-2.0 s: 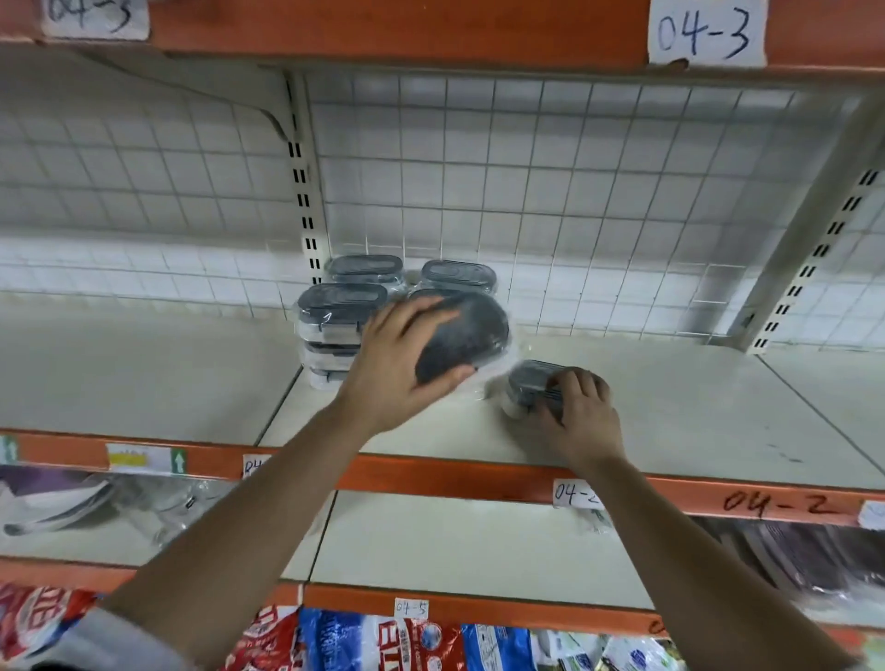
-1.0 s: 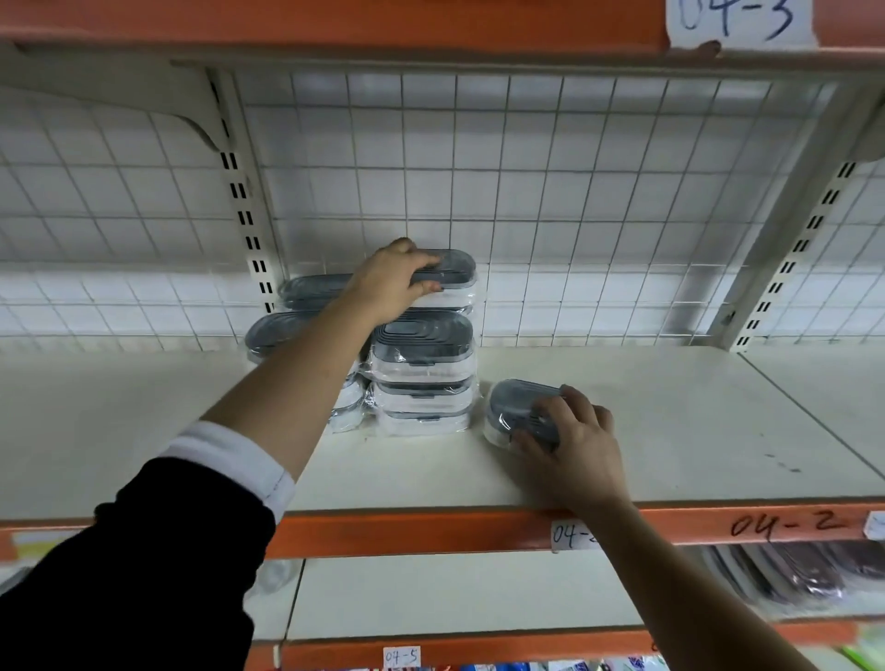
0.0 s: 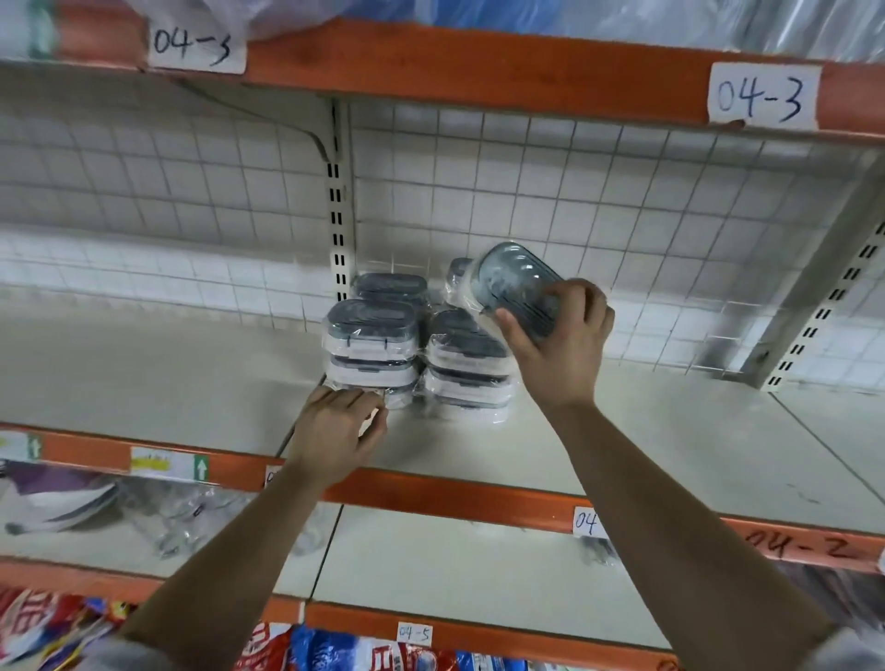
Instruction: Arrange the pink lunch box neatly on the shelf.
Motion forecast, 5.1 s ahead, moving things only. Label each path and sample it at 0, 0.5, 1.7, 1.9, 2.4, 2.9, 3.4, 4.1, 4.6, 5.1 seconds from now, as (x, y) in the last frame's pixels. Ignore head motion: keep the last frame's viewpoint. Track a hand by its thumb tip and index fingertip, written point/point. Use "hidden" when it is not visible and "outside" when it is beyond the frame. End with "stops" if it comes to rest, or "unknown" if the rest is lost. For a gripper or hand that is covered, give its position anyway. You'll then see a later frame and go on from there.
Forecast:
gray-lidded lunch box: (514, 291) (389, 254) (388, 272) stops
gray-lidded lunch box: hidden hidden (499, 514) (499, 514) (499, 514) (499, 514) (492, 506) (499, 596) outside (513, 523)
gray-lidded lunch box: hidden hidden (549, 522) (549, 522) (549, 522) (549, 522) (539, 512) (577, 600) outside (736, 654)
left hand: (378, 408)/(375, 417) (368, 408)/(367, 408) (441, 463)/(437, 447) (496, 515)/(488, 497) (514, 643)/(503, 626) (499, 567)/(493, 537) (503, 530)/(488, 506) (502, 628)/(479, 607) outside (502, 570)/(469, 535)
right hand: (497, 313)/(543, 298) (380, 262)/(413, 234) (508, 395)/(509, 383) (565, 466)/(565, 453) (590, 636)/(585, 616) (554, 582)/(555, 555) (528, 532)/(536, 512) (564, 616)/(577, 593) outside (743, 643)/(731, 591)

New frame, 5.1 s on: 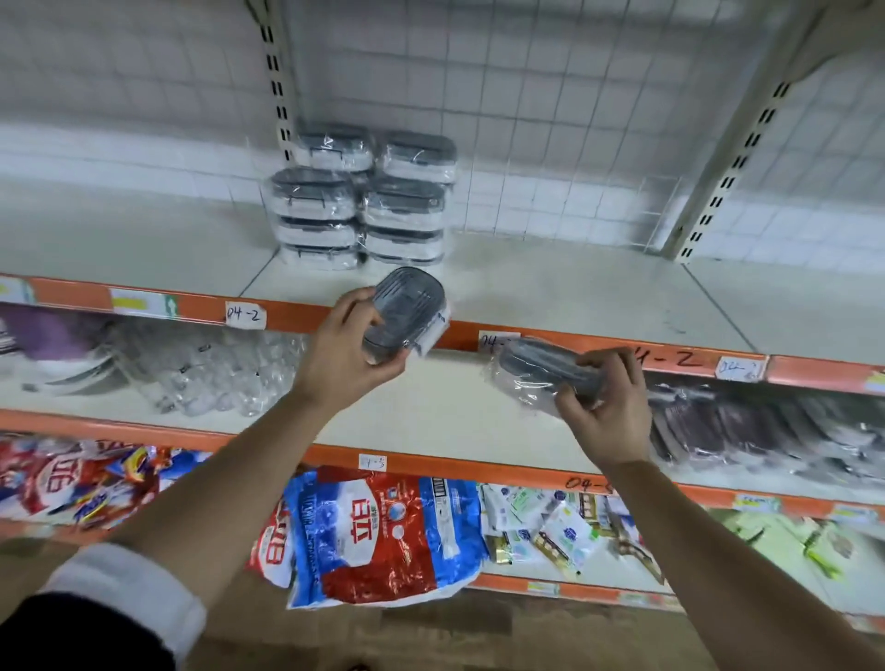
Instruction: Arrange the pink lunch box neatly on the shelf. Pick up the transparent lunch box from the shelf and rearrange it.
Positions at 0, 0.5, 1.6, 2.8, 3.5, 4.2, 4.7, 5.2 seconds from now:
gray-lidded lunch box: (407, 313) (392, 288) (411, 174) stops
gray-lidded lunch box: (545, 375) (508, 311) (476, 275) (483, 274) (361, 153) (309, 164) stops
left hand: (404, 355)/(378, 330) (383, 307)/(386, 273) (415, 182)/(410, 158) (395, 191)/(389, 154) (314, 266)/(319, 264) (318, 273)/(320, 263) (315, 271)/(314, 276) (457, 328)/(455, 315)
right hand: (566, 386)/(572, 363) (523, 329)/(525, 313) (471, 279)/(498, 273) (471, 280)/(499, 266) (349, 165)/(379, 142) (290, 160)/(311, 152) (310, 192)/(318, 160) (539, 309)/(549, 282)

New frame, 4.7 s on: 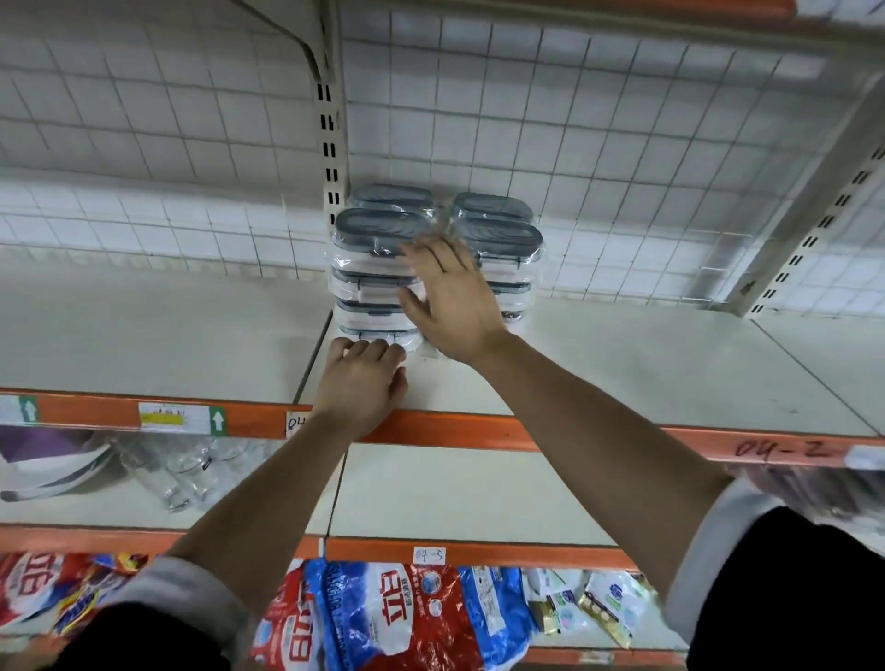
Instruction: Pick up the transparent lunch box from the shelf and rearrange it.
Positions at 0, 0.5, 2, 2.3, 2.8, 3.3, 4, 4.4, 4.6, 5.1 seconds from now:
transparent lunch box: hidden hidden (644, 456) (632, 451) (633, 453) (630, 498) (725, 574) (686, 447) (632, 391) (574, 323)
transparent lunch box: hidden hidden (676, 470) (676, 470) (670, 469) (685, 515) outside (832, 462) (749, 414) (692, 353)
left hand: (396, 371)/(387, 370) (592, 449)/(573, 423) (655, 492)/(643, 456) (648, 485)/(628, 460) (644, 475)/(627, 449) (641, 526)/(618, 503) (763, 634)/(705, 574) (710, 488)/(660, 442) (629, 411)/(618, 376) (591, 338)/(570, 319)
right hand: (402, 285)/(406, 246) (689, 423)/(692, 387) (707, 532)/(706, 500) (674, 501)/(671, 474) (664, 493)/(664, 475) (676, 532)/(691, 519) outside/(880, 608) (855, 501)/(846, 471) (773, 433)/(761, 407) (692, 367)/(702, 360)

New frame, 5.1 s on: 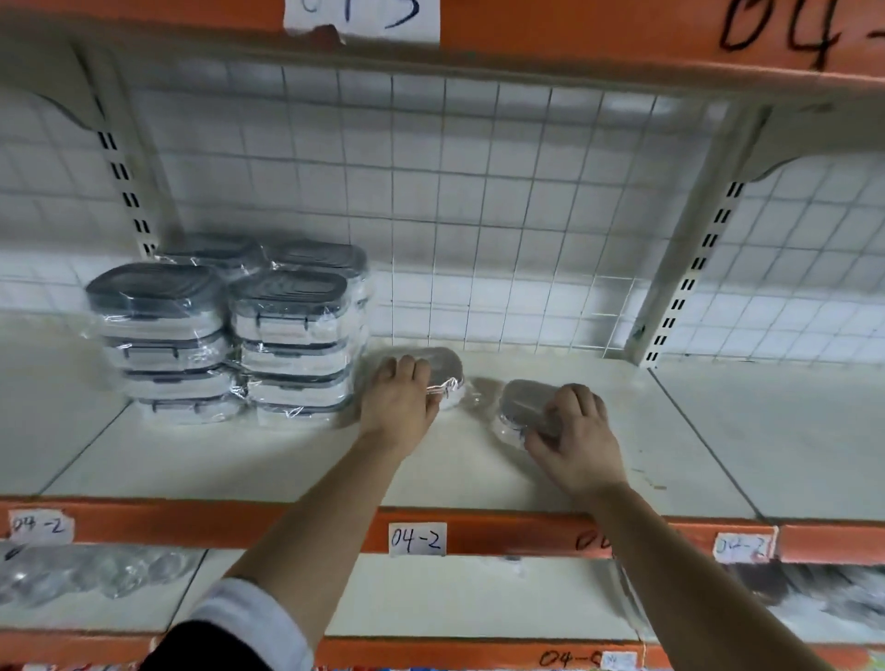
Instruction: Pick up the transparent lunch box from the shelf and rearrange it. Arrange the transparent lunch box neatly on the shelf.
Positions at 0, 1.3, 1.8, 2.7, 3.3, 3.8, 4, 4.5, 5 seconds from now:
transparent lunch box: (532, 414) (458, 353) (401, 330) (419, 341) stops
transparent lunch box: (513, 534) (513, 534) (513, 534) (513, 534) (513, 534) (513, 534) (518, 530) (520, 547) (591, 646)
pink lunch box: (684, 574) (684, 574) (684, 574) (684, 574) (684, 574) (684, 574) (678, 568) (672, 581) (718, 660)
left hand: (436, 396)/(415, 374) (396, 426)/(388, 433) (390, 416)/(387, 424) (537, 525)/(527, 493) outside/(597, 644) (542, 599)/(528, 552) (527, 566)/(512, 524) (530, 570)/(507, 553) outside/(565, 661)
right hand: (528, 432)/(549, 420) (461, 371)/(481, 348) (404, 341)/(415, 323) (610, 480)/(602, 444) outside (672, 606)/(684, 565) (662, 594)/(677, 556) (673, 606)/(683, 590) outside

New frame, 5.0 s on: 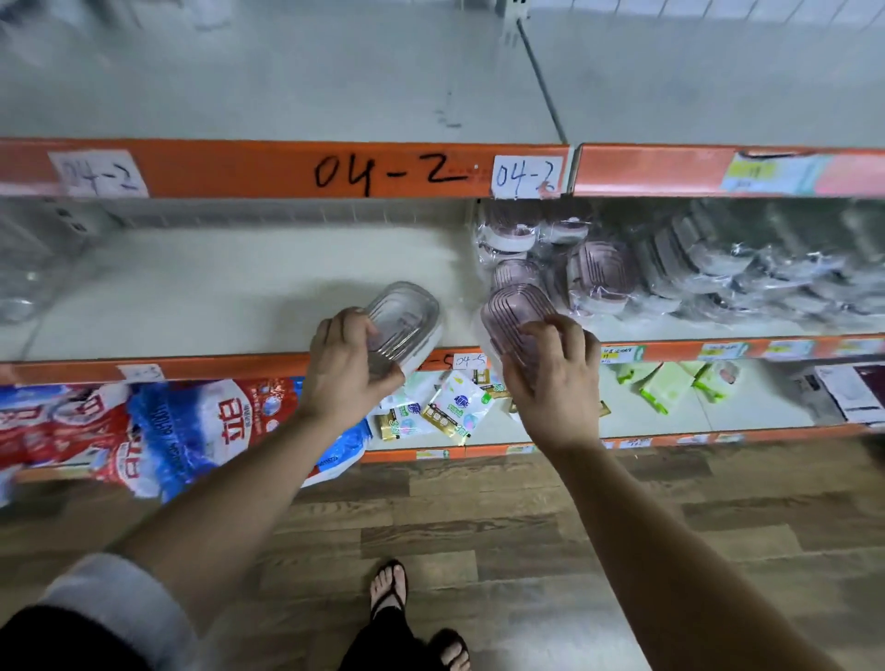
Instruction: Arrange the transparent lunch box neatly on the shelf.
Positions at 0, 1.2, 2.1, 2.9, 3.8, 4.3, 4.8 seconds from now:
transparent lunch box: (400, 328) (145, 80) outside outside stops
pink lunch box: (520, 327) (328, 82) (306, 27) (309, 27) outside stops
left hand: (391, 370)/(368, 339) (101, 91)/outside outside (187, 40)/(181, 35) (178, 29)/(179, 40) (237, 30)/(234, 33) (510, 222)/(490, 225)
right hand: (510, 356)/(530, 337) (336, 93)/(334, 45) (251, 21)/(315, 22) (258, 23)/(312, 25) (284, 1)/outside (416, 38)/(435, 5) (636, 235)/(645, 231)

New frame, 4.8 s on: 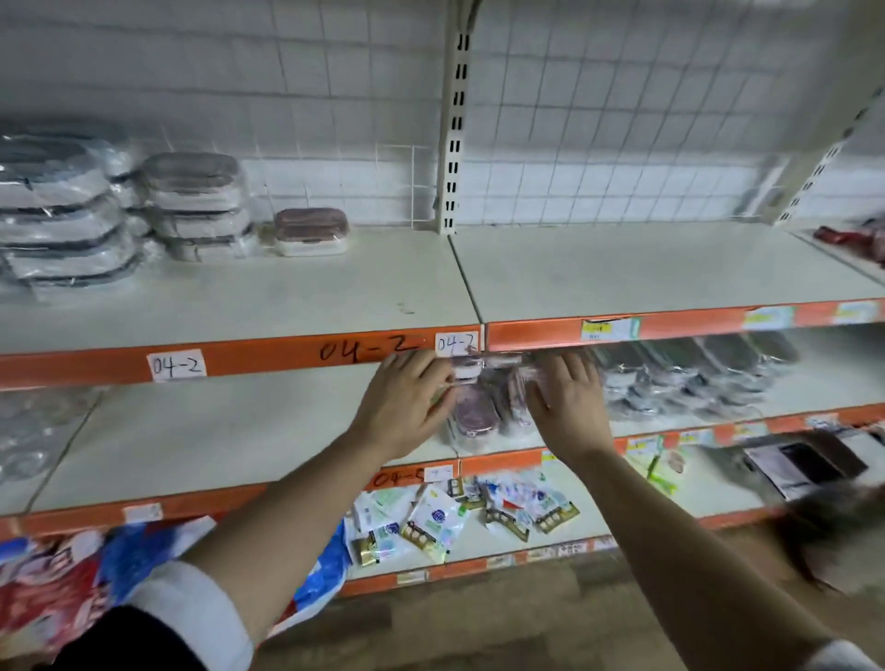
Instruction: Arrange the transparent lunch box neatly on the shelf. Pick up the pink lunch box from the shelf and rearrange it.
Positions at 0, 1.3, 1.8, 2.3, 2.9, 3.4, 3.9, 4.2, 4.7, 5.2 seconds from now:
pink lunch box: (473, 415) (478, 416) (485, 445) (462, 414) (335, 314) (319, 274) (320, 265) stops
pink lunch box: (527, 393) (539, 394) (564, 428) (572, 371) (442, 301) (415, 279) (406, 271) (383, 230) (305, 211) (299, 209)
left hand: (452, 385)/(442, 384) (495, 439)/(476, 411) (504, 477)/(481, 441) (468, 466)/(453, 409) (332, 331)/(333, 293) (317, 284)/(314, 262) (311, 274)/(312, 249) (253, 286)/(244, 271) (246, 269)/(246, 275) (241, 268)/(240, 277)
right hand: (531, 383)/(540, 377) (532, 409)/(547, 403) (558, 450)/(573, 441) (590, 411)/(594, 381) (463, 311)/(459, 298) (409, 297)/(433, 273) (397, 280)/(431, 270) (374, 251)/(406, 231) (308, 228)/(321, 203) (305, 212)/(310, 200)

